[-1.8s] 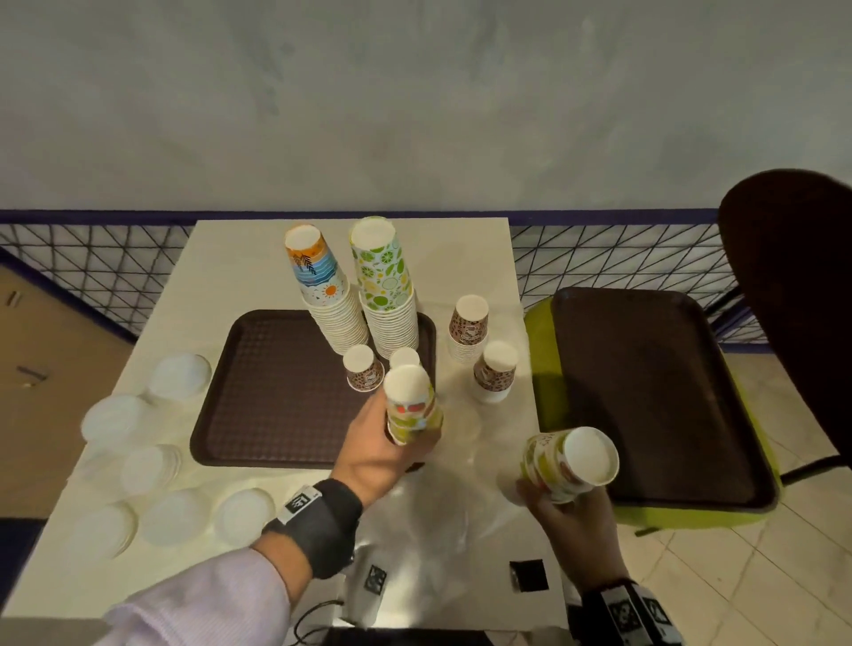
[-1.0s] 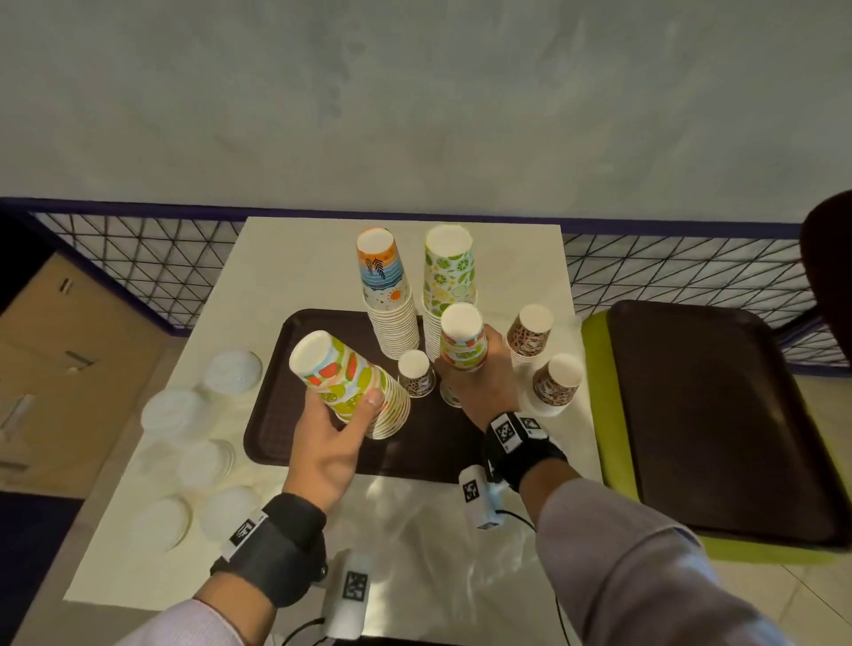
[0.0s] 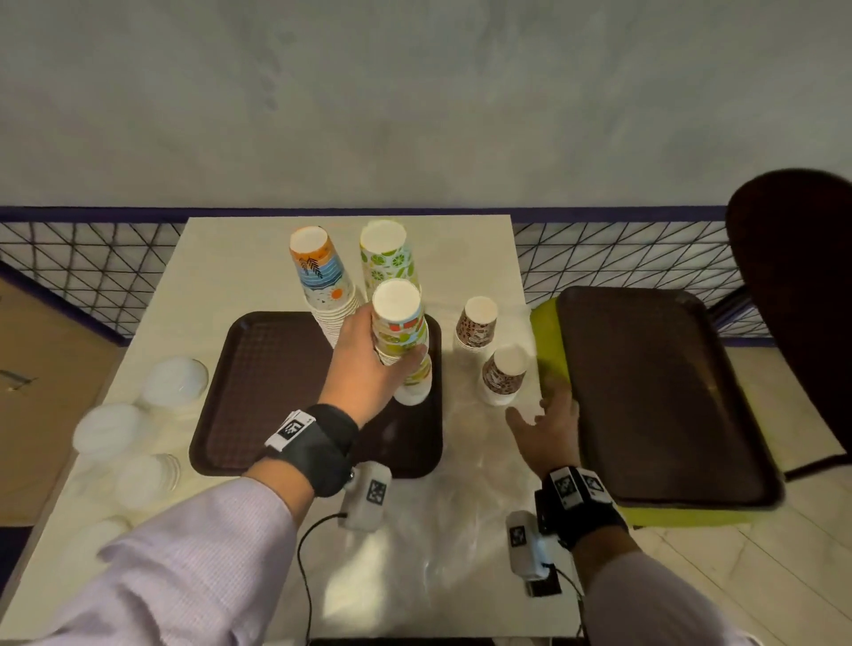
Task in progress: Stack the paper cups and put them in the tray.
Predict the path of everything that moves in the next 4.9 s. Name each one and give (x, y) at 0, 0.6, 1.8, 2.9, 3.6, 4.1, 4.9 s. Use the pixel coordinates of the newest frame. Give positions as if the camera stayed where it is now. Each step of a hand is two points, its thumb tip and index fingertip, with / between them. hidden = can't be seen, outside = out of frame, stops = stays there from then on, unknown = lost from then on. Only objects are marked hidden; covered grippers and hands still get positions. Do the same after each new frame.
stack of colourful fruit-print paper cups: (399, 321) (404, 345) stops
stack of leopard-print paper cups: (503, 374) (504, 367) (456, 394) (359, 423) (343, 345) (357, 357) (352, 367)
stack of leopard-print paper cups: (475, 326) (475, 326) (475, 326) (470, 329) (515, 414) (482, 437) (349, 386)
left hand: (424, 347)/(396, 307) (425, 378)/(384, 336) (483, 436)/(460, 382) (399, 448)/(361, 408) (375, 356)/(337, 333) (380, 381)/(343, 351) (372, 447)/(359, 373)
right hand: (506, 416)/(543, 386) (475, 381)/(510, 352) (470, 414)/(463, 376) (455, 349)/(476, 314) (492, 444)/(509, 405) (464, 476)/(477, 427) (337, 410)/(336, 373)

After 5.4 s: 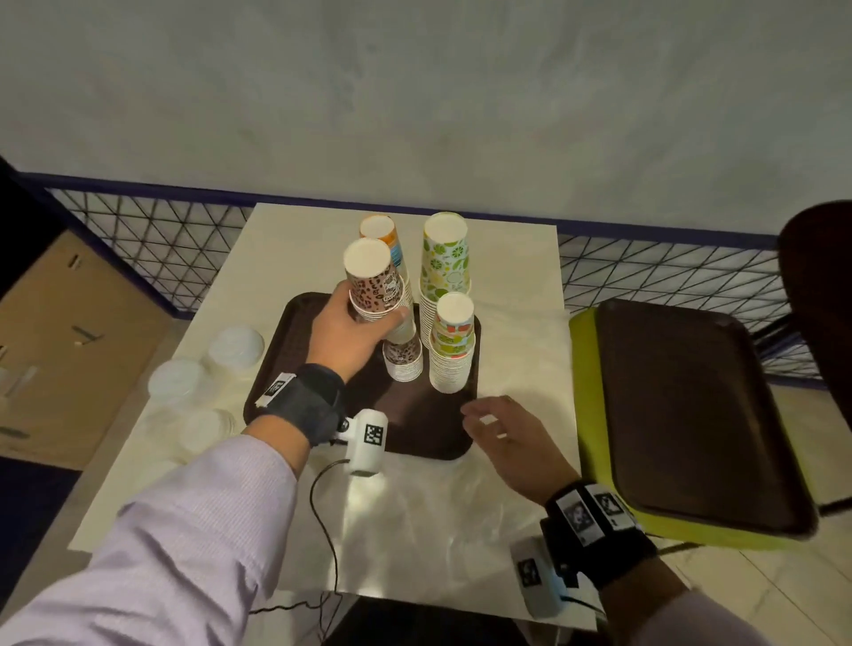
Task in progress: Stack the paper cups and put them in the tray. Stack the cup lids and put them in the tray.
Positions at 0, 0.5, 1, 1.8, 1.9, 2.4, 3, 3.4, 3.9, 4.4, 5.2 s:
stack of leopard-print paper cups: (375, 284) (398, 323) stops
stack of white cup lids: (290, 482) (290, 482) (290, 482) (290, 482) (287, 478) (290, 485) (259, 469) (203, 479) (141, 499) (138, 506) (172, 477)
stack of white cup lids: (226, 475) (226, 475) (226, 475) (226, 475) (226, 475) (226, 475) (226, 475) (226, 475) (226, 475) (224, 478) (295, 446)
left hand: (402, 315)/(376, 286) (415, 352)/(378, 316) (234, 427)/(220, 410) (274, 490)/(272, 497) (272, 490)/(275, 497) (277, 492)/(274, 494) (242, 455)/(258, 451) (183, 460)/(200, 454) (121, 484)/(137, 475) (115, 492)/(133, 483) (151, 460)/(171, 451)
right hand: (468, 419)/(460, 410) (466, 449)/(459, 452) (358, 478)/(359, 457) (288, 477)/(299, 455) (289, 476)/(302, 458) (286, 479)/(299, 462) (261, 456)/(262, 451) (256, 457)/(260, 444) (214, 475)/(229, 447) (215, 484)/(231, 446) (287, 442)/(291, 425)

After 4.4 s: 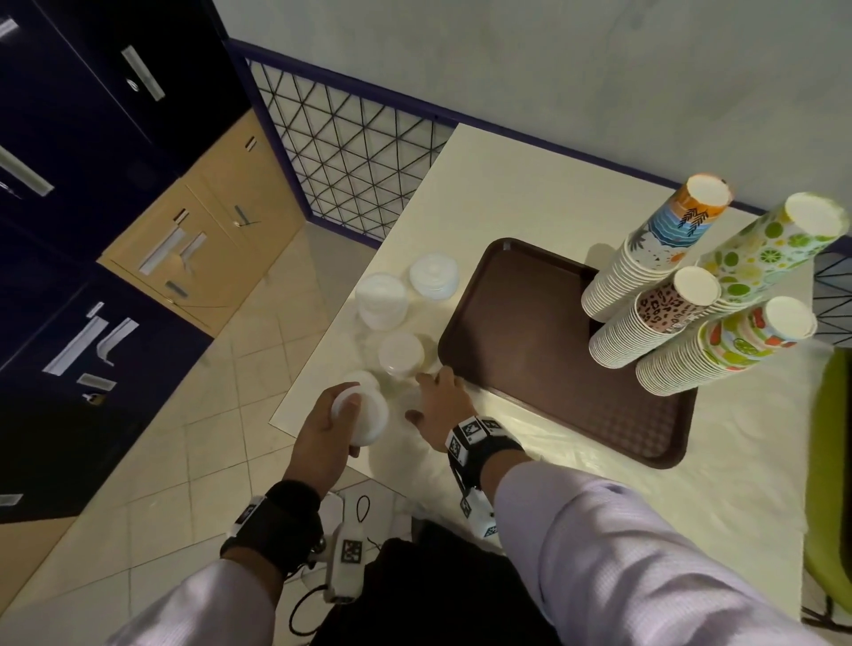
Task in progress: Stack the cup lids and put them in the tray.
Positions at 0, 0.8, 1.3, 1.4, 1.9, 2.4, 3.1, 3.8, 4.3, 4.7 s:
stack of white cup lids: (361, 414) (403, 399) (485, 371) (484, 362) (482, 347) stops
stack of white cup lids: (414, 406) (523, 408) (622, 419) (629, 419) (640, 411) (586, 388) (499, 343) (479, 341) stops
left hand: (351, 396)/(360, 391) (398, 379)/(405, 373) (484, 352)/(484, 344) (485, 343)/(481, 334) (476, 338)/(467, 330) (477, 338)/(462, 325) (494, 331)/(481, 322) (472, 338)/(464, 353) (471, 336)/(467, 343) (473, 338)/(465, 343)
right hand: (408, 411)/(422, 378) (517, 401)/(519, 384) (635, 411)/(620, 394) (641, 411)/(627, 399) (658, 406)/(635, 390) (598, 385)/(587, 370) (509, 332)/(511, 319) (495, 337)/(494, 325) (493, 338)/(489, 334) (495, 335)/(497, 319)

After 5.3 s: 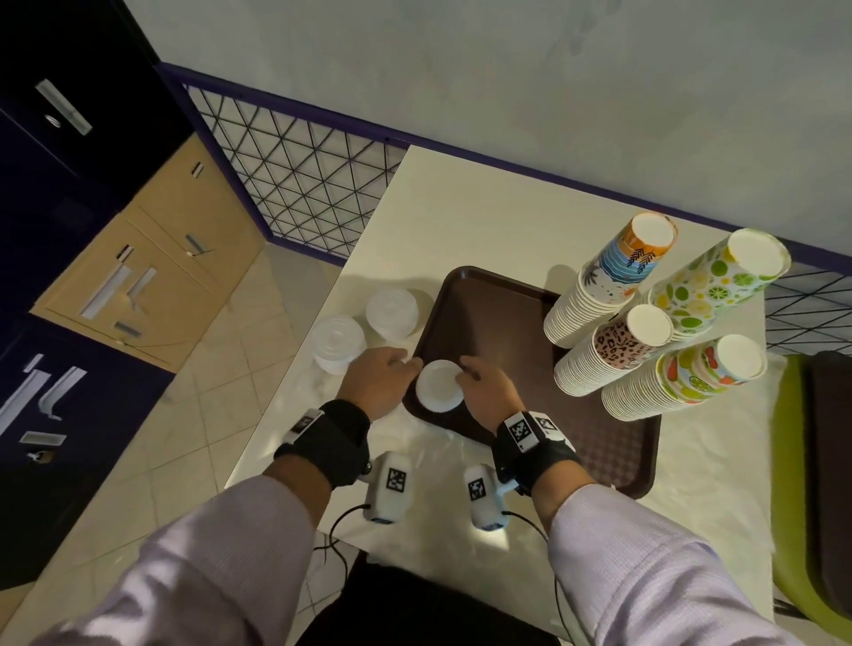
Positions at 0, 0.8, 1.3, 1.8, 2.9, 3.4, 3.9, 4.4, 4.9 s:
stack of white cup lids: hidden (322, 440) (325, 450) (326, 447) (428, 420) (454, 446) (460, 450) (480, 436) (500, 413)
stack of white cup lids: (359, 399) (359, 399) (359, 399) (359, 399) (359, 399) (369, 399) (372, 405) (362, 411) (380, 412)
left hand: (419, 361)/(416, 366) (314, 453)/(300, 428) (324, 456)/(303, 450) (318, 448)/(322, 425) (342, 400)/(327, 383) (381, 401)/(350, 376) (389, 412)/(350, 387) (376, 413)/(349, 396) (392, 408)/(389, 389)
right hand: (462, 374)/(460, 358) (355, 454)/(354, 443) (337, 460)/(340, 468) (342, 452)/(344, 459) (429, 402)/(424, 407) (455, 428)/(451, 433) (461, 431)/(458, 435) (486, 419)/(478, 422) (504, 396)/(511, 396)

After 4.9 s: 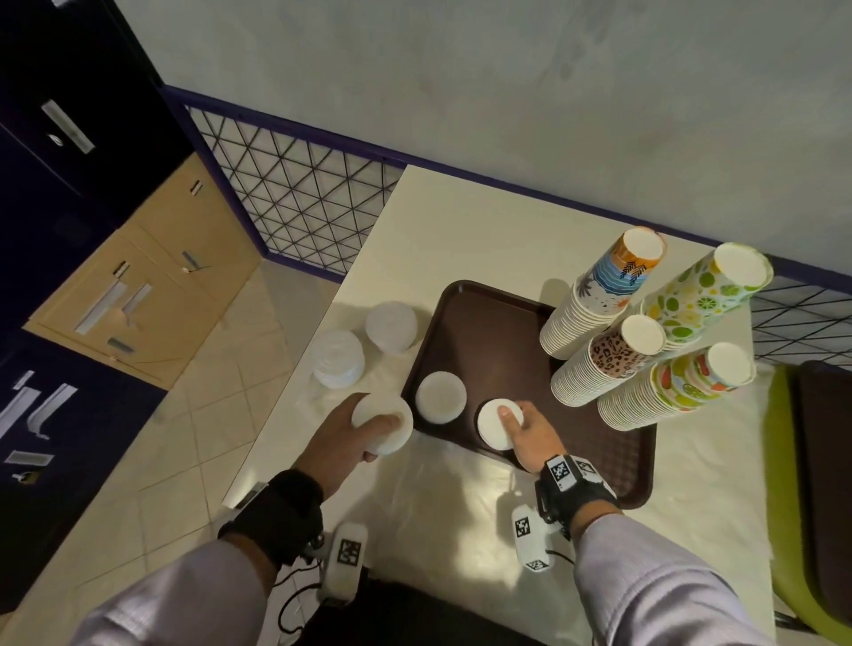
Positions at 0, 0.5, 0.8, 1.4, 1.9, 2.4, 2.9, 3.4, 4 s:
stack of white cup lids: (499, 424) (498, 426) (501, 426) (503, 425) (504, 424) (538, 438) (535, 439) (544, 445) (543, 445)
stack of white cup lids: (382, 422) (401, 428) (421, 429) (515, 436) (597, 466) (629, 477) (569, 441) (549, 436) (548, 436)
left hand: (394, 418)/(390, 400) (413, 427)/(407, 401) (435, 430)/(428, 401) (484, 416)/(494, 418) (512, 433)/(480, 414) (527, 437)/(515, 428) (523, 420)/(518, 414) (543, 432)/(538, 434) (538, 430)/(531, 441)
right hand: (503, 407)/(509, 407) (509, 410)/(517, 402) (529, 416)/(524, 412) (531, 428)/(518, 422) (613, 454)/(596, 444) (645, 463)/(629, 451) (576, 424)/(565, 411) (551, 428)/(552, 416) (549, 419)/(543, 420)

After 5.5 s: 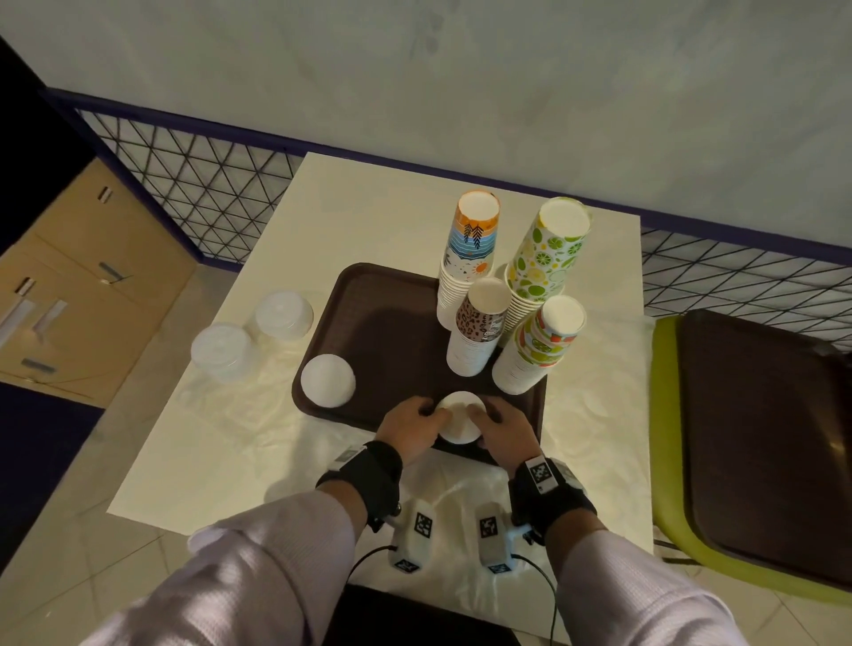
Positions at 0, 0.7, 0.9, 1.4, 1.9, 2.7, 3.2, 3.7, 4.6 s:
stack of larger translucent cup lids: (222, 352) (222, 352) (222, 352) (222, 352) (220, 349) (216, 372) (184, 352) (255, 323) (343, 338)
left hand: (447, 409)/(434, 399) (332, 352)/(323, 347) (209, 346)/(203, 353) (195, 338)/(182, 344) (208, 357)/(198, 351) (206, 387)/(208, 378) (170, 364)/(188, 347) (210, 298)/(230, 318) (297, 318)/(276, 300)
right hand: (467, 404)/(469, 398) (467, 402)/(466, 386) (364, 379)/(362, 371) (215, 344)/(236, 344) (217, 347)/(246, 353) (214, 365)/(251, 356) (184, 339)/(212, 343) (244, 304)/(272, 318) (343, 318)/(356, 330)

